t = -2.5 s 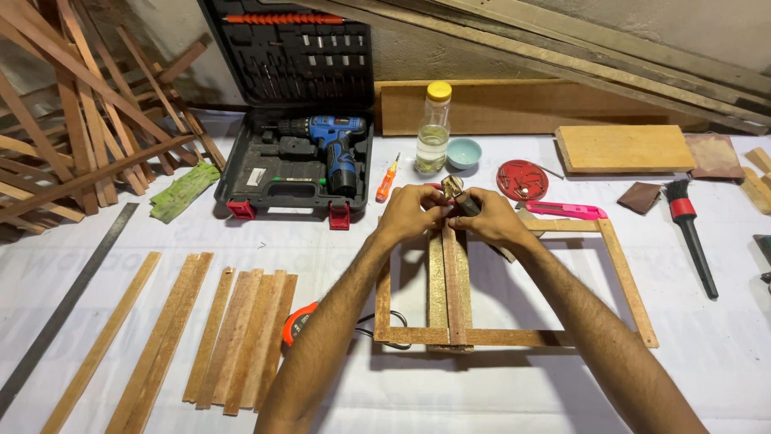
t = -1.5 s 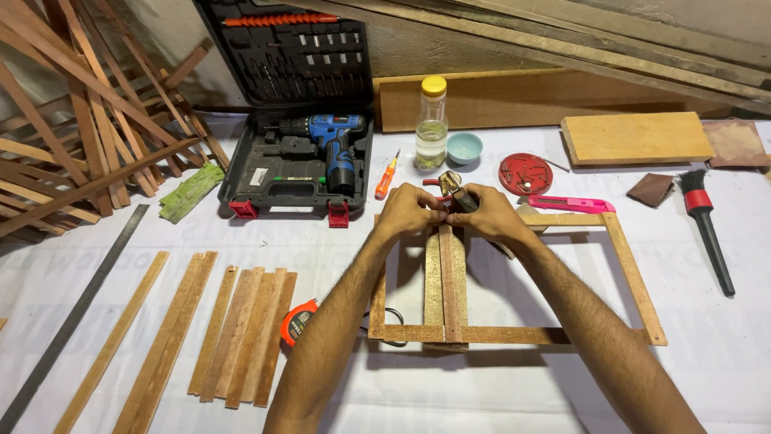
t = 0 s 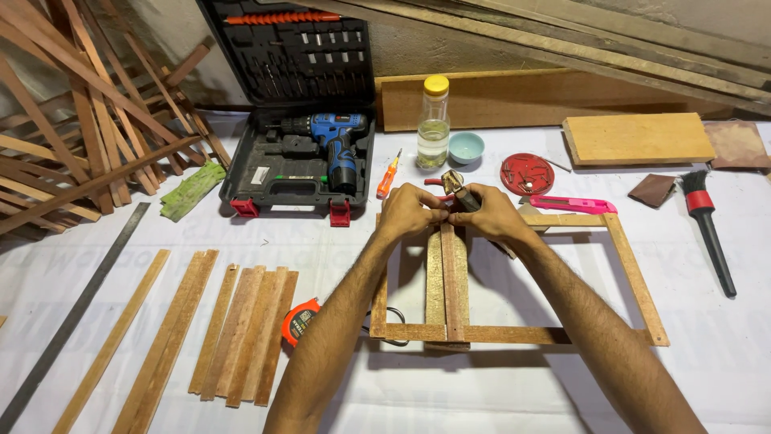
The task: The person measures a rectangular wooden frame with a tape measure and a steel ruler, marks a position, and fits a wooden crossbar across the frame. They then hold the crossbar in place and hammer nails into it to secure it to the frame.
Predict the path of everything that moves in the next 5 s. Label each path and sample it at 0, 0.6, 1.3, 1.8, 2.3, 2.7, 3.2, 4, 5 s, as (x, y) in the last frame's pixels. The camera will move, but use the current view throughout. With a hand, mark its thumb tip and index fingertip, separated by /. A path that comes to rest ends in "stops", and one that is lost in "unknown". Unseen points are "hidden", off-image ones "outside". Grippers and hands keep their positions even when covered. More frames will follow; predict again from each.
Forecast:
claw hammer: (461, 192) (462, 192) (464, 191) (486, 174) (494, 209) (510, 256) (500, 254) (488, 268) (488, 268)
wooden crossbar strip: (452, 280) (452, 279) (454, 277) (454, 271) (453, 269) (447, 265) (441, 267) (445, 270) (440, 279)
left hand: (444, 215)/(440, 207) (443, 217)/(440, 208) (447, 216)/(446, 210) (448, 216)/(445, 210) (441, 210)/(442, 211) (439, 213)/(439, 218) (443, 213)/(440, 212) (390, 211)/(391, 206) (323, 194)/(321, 187)
right hand: (452, 219)/(452, 202) (452, 220)/(453, 203) (453, 217)/(455, 203) (473, 191)/(486, 194) (488, 229)/(498, 217) (505, 283)/(518, 256) (497, 275)/(506, 243) (447, 296)/(452, 257) (363, 189)/(374, 175)

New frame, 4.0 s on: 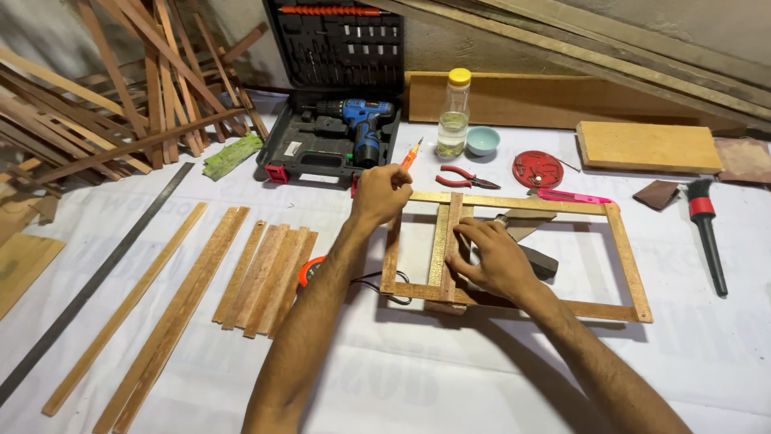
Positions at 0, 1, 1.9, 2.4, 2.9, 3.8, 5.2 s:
blue cordless drill: (364, 121) (364, 121) (359, 124) (365, 106) (499, 166) (531, 182) (530, 173)
left hand: (407, 184)/(408, 180) (349, 168)/(348, 162) (339, 146)/(337, 144) (322, 93)/(337, 109) (444, 153)/(460, 168) (460, 221)/(444, 210) (456, 222)/(445, 213)
right hand: (449, 261)/(457, 229) (384, 166)/(396, 156) (351, 143)/(376, 148) (366, 146)/(383, 130) (492, 179)/(477, 185) (520, 201)/(517, 203) (514, 194)/(510, 192)

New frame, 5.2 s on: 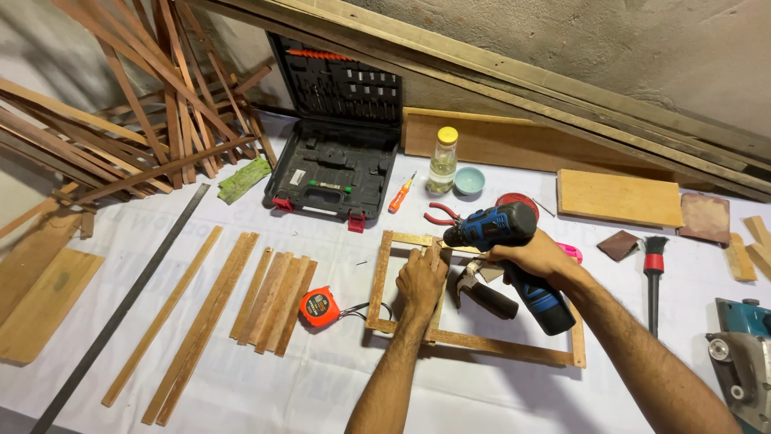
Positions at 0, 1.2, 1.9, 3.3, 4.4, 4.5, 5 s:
blue cordless drill: (506, 237) (489, 221) (477, 209) (468, 205) (478, 198) (478, 211) (470, 224)
left hand: (441, 261)/(431, 250) (450, 247)/(436, 250) (442, 247)/(436, 252) (445, 258)/(430, 258) (442, 258)/(428, 258) (443, 262)/(433, 253) (448, 262)/(431, 252)
right hand: (491, 255)/(489, 249) (478, 240)/(481, 234) (470, 229)/(470, 224) (465, 231)/(456, 221) (467, 227)/(466, 214) (467, 234)/(474, 224) (461, 243)/(470, 233)

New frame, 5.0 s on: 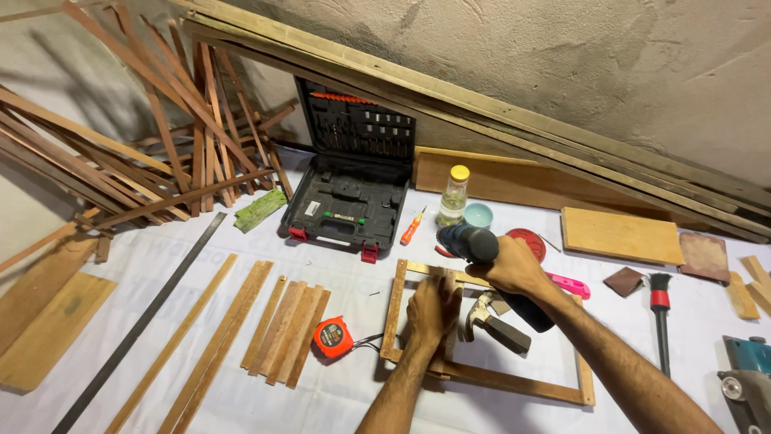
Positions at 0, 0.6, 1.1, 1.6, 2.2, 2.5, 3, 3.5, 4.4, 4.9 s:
claw hammer: (493, 324) (493, 324) (493, 324) (493, 324) (493, 324) (493, 324) (493, 324) (493, 324) (508, 316) (508, 319)
blue cordless drill: (479, 253) (379, 234) (342, 214) (326, 210) (324, 209) (324, 209) (309, 197) (326, 209) stops
small metal nail: (373, 293) (373, 293) (373, 293) (373, 293) (373, 293) (373, 293) (373, 293) (384, 285) (407, 268) (466, 274)
left hand: (457, 292)/(440, 282) (349, 246)/(331, 204) (308, 206)/(315, 180) (310, 193)/(305, 181) (312, 198)/(305, 182) (313, 198)/(305, 182) (307, 210)/(305, 198) (358, 294)/(361, 290) (400, 277)/(399, 261) (464, 279)/(465, 273)
right hand: (471, 272)/(479, 263) (387, 252)/(375, 207) (348, 221)/(337, 187) (334, 212)/(327, 184) (342, 214)/(323, 180) (338, 221)/(325, 184) (335, 226)/(317, 194) (373, 283)/(366, 274) (498, 333)/(502, 321) (502, 343)/(516, 330)

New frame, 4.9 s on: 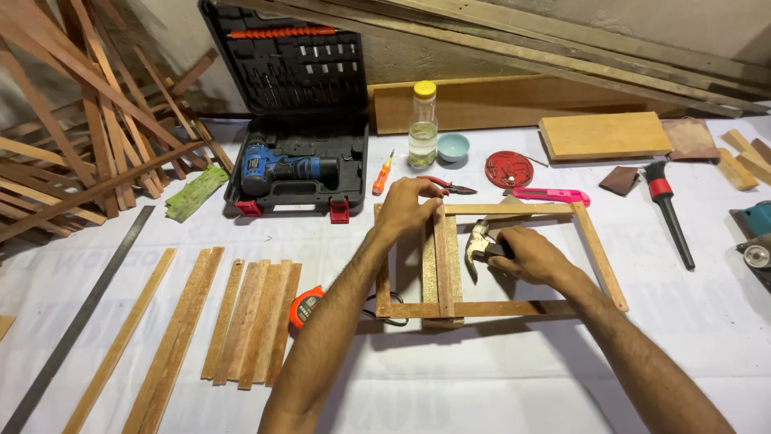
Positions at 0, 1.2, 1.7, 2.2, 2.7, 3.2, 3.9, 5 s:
claw hammer: (492, 248) (492, 219) (468, 188) (461, 192) (475, 181) (464, 194) (471, 190) (492, 214)
left hand: (441, 201)/(440, 196) (436, 205)/(436, 200) (439, 203)/(438, 198) (439, 206)/(438, 201) (440, 210)/(440, 204) (440, 208)/(438, 201) (441, 208)/(437, 202) (423, 204)/(432, 178)
right hand: (492, 264)/(504, 248) (496, 200)/(493, 223) (450, 201)/(464, 190) (443, 207)/(458, 198) (463, 188)/(467, 192) (461, 201)/(471, 203) (461, 199)/(470, 197) (479, 228)/(499, 223)

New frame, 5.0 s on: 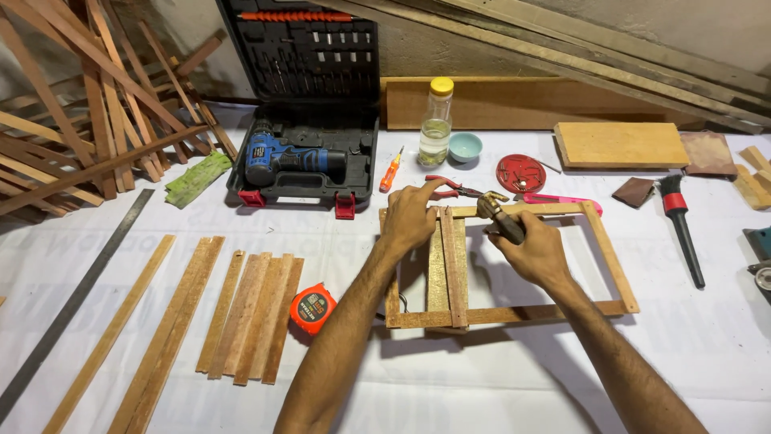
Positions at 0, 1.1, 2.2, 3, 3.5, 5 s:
claw hammer: (501, 218) (595, 244) (455, 183) (460, 183) (463, 185) (483, 191)
rectangular wooden frame: (504, 263) (502, 273) (479, 232) (481, 230) (481, 230) (492, 262)
wooden crossbar strip: (453, 266) (446, 262) (439, 246) (440, 249) (440, 249) (444, 272)
left hand: (434, 208)/(444, 180) (460, 290)/(445, 252) (442, 240)/(432, 208) (444, 241)/(436, 205) (443, 244)/(433, 210) (446, 225)/(441, 205)
right hand: (491, 235)/(512, 231) (593, 268)/(612, 258) (451, 197)/(460, 193) (455, 200)/(464, 189) (457, 198)/(468, 192) (475, 210)/(494, 201)

